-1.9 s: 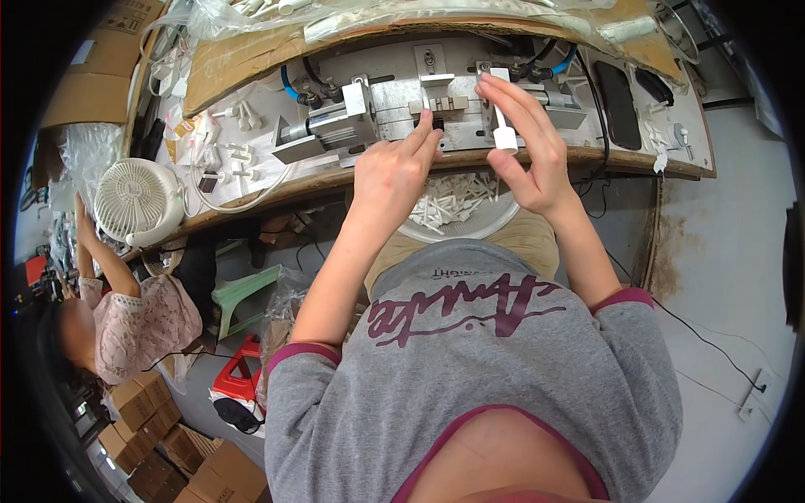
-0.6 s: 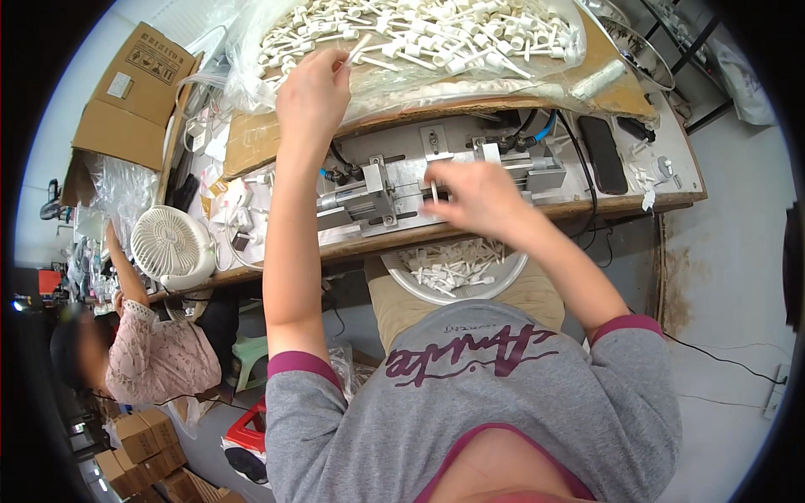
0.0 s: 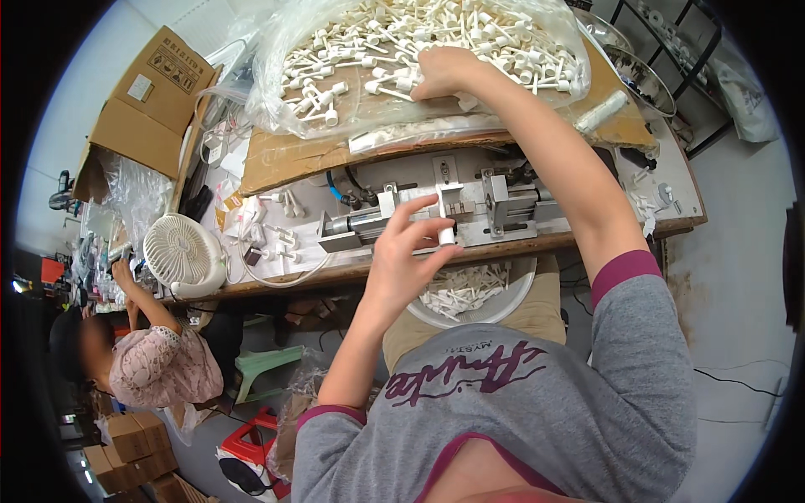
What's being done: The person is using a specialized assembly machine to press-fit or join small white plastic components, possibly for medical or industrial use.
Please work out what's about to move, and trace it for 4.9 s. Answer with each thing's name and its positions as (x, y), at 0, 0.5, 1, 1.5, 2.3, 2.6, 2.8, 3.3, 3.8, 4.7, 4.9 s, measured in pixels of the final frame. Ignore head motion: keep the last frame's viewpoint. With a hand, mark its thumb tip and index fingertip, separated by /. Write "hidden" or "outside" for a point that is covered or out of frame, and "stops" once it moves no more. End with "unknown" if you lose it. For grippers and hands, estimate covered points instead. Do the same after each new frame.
white plastic applicator wand: (444, 220) (443, 205) (443, 203) hidden hidden hidden hidden hidden hidden hidden hidden
bunch of white plastic wands: (413, 78) (414, 82) (491, 41) (448, 217) (392, 242) (387, 244) (386, 244) (397, 247) (410, 220) (445, 202) hidden
white plastic applicator wand: hidden hidden hidden (451, 201) (446, 217) (442, 206) (444, 214) hidden hidden hidden hidden
bunch of white plastic wands: hidden hidden hidden hidden hidden hidden hidden hidden hidden (418, 73) (434, 80)
left hand: (455, 248)/(452, 224) (452, 250)/(452, 233) (459, 246)/(455, 218) (427, 193)/(451, 183) (392, 230)/(415, 245) (390, 229)/(406, 217) (391, 227)/(396, 204) (410, 233)/(420, 219) (414, 252)/(404, 221) (453, 249)/(451, 233) (455, 240)/(450, 211)
right hand: (418, 95)/(432, 80) (421, 91)/(418, 79) (463, 44)/(471, 27) (466, 240)/(443, 199) (461, 254)/(455, 241) (456, 246)/(457, 239) (450, 248)/(441, 230) (463, 250)/(461, 238) (453, 245)/(449, 224) (425, 60)/(423, 51) (432, 49)/(434, 59)

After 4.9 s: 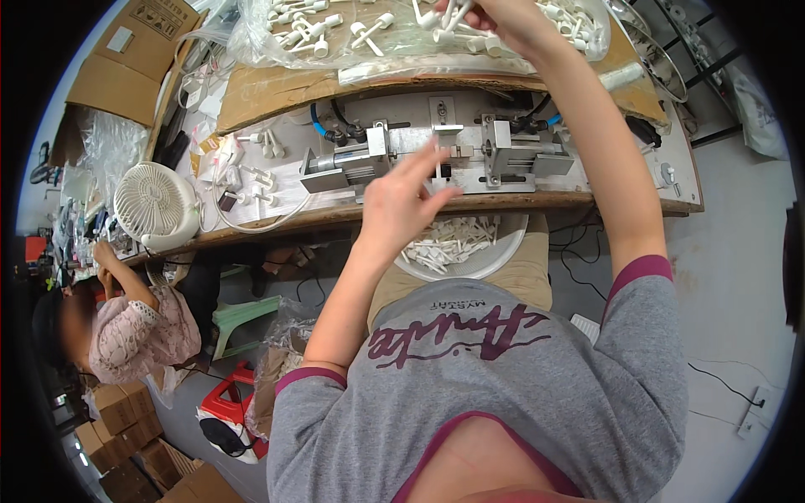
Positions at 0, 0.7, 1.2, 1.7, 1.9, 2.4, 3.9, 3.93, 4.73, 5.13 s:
bunch of white plastic wands: (440, 16) (515, 112) (494, 161) (495, 180) (511, 167) (521, 181) (493, 193) (508, 176) (481, 146) (434, 174)
white plastic applicator wand: hidden (433, 177) (438, 148) (432, 225) hidden hidden hidden hidden hidden hidden
white plastic applicator wand: hidden (537, 87) (496, 123) (417, 133) (425, 163) (437, 150) hidden hidden hidden hidden
left hand: (449, 187)/(445, 155) (438, 202)/(437, 181) (445, 191)/(446, 174) (402, 146)/(403, 121) (428, 189)/(428, 161) (445, 195)/(444, 175) (454, 203)/(454, 183) (451, 203)/(451, 184) (474, 195)/(476, 169) (439, 198)/(440, 179)
right hand: outside (490, 105)/(483, 116) (468, 177)/(470, 180) (470, 200)/(475, 207) (488, 172)/(483, 177) (496, 182)/(493, 165) (480, 174)/(480, 151) (483, 171)/(484, 153) (486, 154)/(459, 141) (520, 32)/(498, 6)

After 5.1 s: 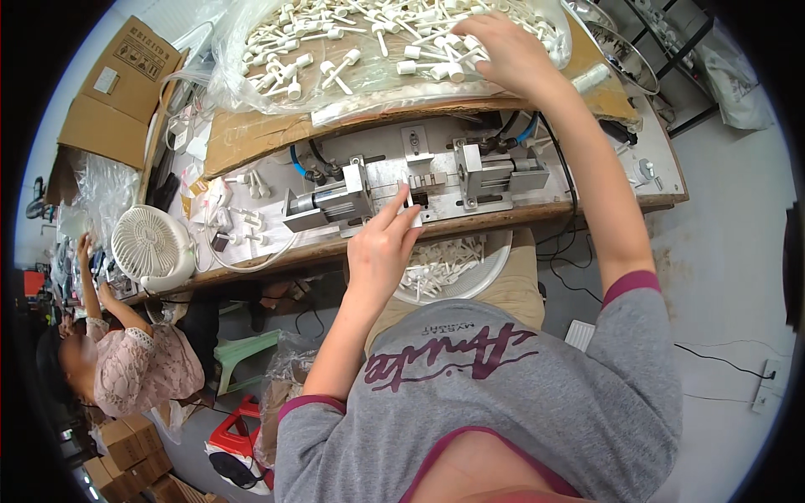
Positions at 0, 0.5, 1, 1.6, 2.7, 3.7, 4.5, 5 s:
bunch of white plastic wands: (410, 204) (413, 180) hidden hidden hidden hidden hidden hidden
bunch of white plastic wands: (468, 53) (393, 60) (430, 159) (490, 193) (477, 213) (448, 190) (411, 179) hidden
bunch of white plastic wands: hidden hidden hidden hidden hidden hidden (357, 62) (426, 170)
left hand: (417, 226)/(416, 208) (421, 224)/(420, 208) (407, 197)/(397, 162) (423, 222)/(423, 205) (421, 225)/(420, 205) (421, 224)/(422, 204) (340, 74)/(350, 66) (416, 179)/(424, 186)
right hand: (478, 53)/(455, 30) (413, 69)/(403, 55) (431, 151)/(423, 133) (478, 188)/(467, 167) (468, 203)/(464, 188) (454, 221)/(452, 198) (429, 218)/(426, 212) (458, 208)/(438, 180)

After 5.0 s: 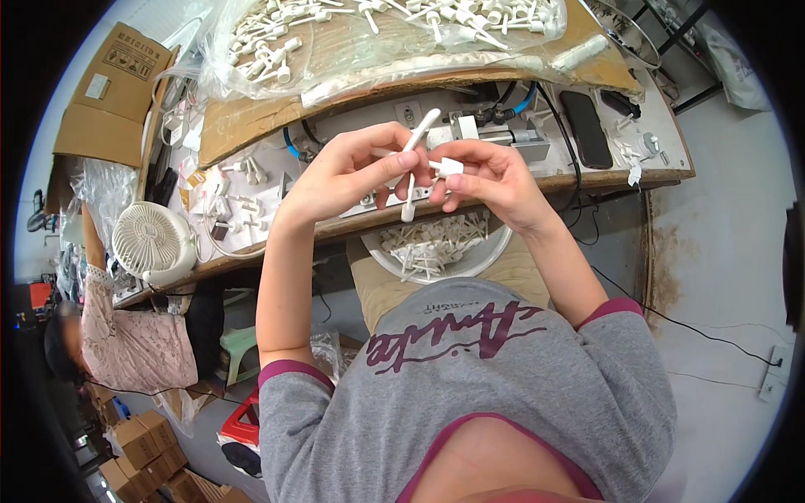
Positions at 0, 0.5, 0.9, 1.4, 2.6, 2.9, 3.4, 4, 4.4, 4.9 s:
bunch of white plastic wands: (418, 141) (353, 146) (372, 158) (407, 158) hidden hidden hidden hidden hidden hidden
white plastic applicator wand: (440, 166) (410, 164) (407, 151) hidden hidden hidden hidden hidden hidden hidden
white plastic applicator wand: hidden hidden hidden (471, 20) (627, 124) (626, 151) hidden hidden hidden hidden
left hand: (407, 150)/(416, 157) (363, 161)/(360, 121) (378, 189)/(369, 160) (416, 203)/(415, 186) (412, 201)/(411, 184) (412, 198)/(411, 183) (413, 198)/(412, 185) (436, 240)/(432, 210) (423, 263)/(401, 225) (424, 271)/(407, 237)
right hand: (453, 179)/(432, 152) (423, 205)/(418, 190) (417, 193)/(417, 181) (475, 33)/(476, 20) (619, 133)/(618, 136) (626, 153)/(630, 158) (593, 100)/(596, 92) (250, 72)/(265, 42) (270, 58)/(276, 33) (307, 38)/(319, 27)

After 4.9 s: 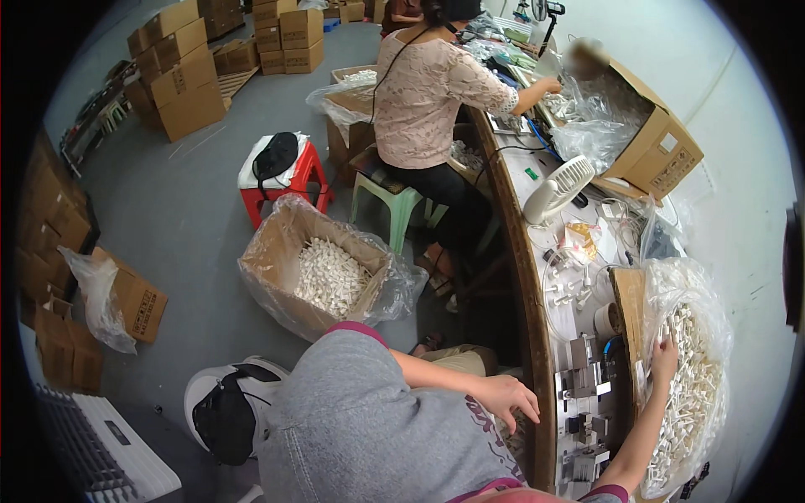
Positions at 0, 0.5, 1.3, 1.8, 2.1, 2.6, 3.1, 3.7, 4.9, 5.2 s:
bunch of white plastic wands: hidden hidden (657, 408) (668, 432) (606, 442) (586, 478) (575, 471) (570, 460) (574, 459) (565, 466)
white plastic applicator wand: hidden hidden hidden hidden (611, 425) (584, 424) (587, 422) (581, 432) hidden hidden
left hand: (510, 435)/(535, 423) (494, 429)/(523, 416) (508, 435)/(531, 435) (581, 439)/(607, 434) (605, 428)/(610, 424) (562, 429)/(582, 426) (556, 430)/(569, 430) (558, 460)/(577, 457) (556, 455)/(578, 453) (558, 438)/(574, 436)
right hand: (657, 340)/(661, 347) (662, 369)/(664, 373) (648, 415)/(655, 411) (678, 416)/(670, 421) (603, 435)/(594, 429) (611, 467)/(589, 473) (598, 458)/(572, 465) (596, 447)/(567, 448) (584, 453)/(562, 447) (593, 459)/(569, 459)

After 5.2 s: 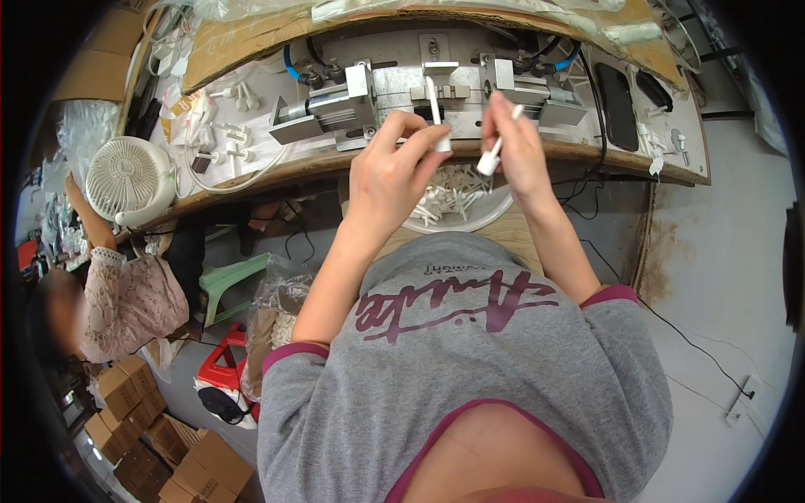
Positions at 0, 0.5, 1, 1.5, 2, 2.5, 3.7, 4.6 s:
bunch of white plastic wands: (497, 146) (503, 149) (420, 89) (426, 87) hidden hidden hidden hidden
white plastic applicator wand: (436, 119) (424, 89) (434, 174) hidden hidden hidden hidden hidden
white plastic applicator wand: outside outside outside outside (449, 89) (426, 91) hidden hidden
white plastic applicator wand: hidden hidden hidden hidden (468, 50) (498, 64) (426, 87) hidden
left hand: (439, 156)/(440, 129) (431, 141)/(434, 120) (428, 139)/(422, 116) (433, 143)/(433, 123) (449, 131)/(455, 102) (427, 142)/(432, 122) outside outside
right hand: (498, 93)/(487, 132) (513, 81)/(503, 133) outside outside (452, 61)/(432, 39) (494, 85)/(494, 70) (435, 135)/(438, 127) (463, 72)/(450, 56)

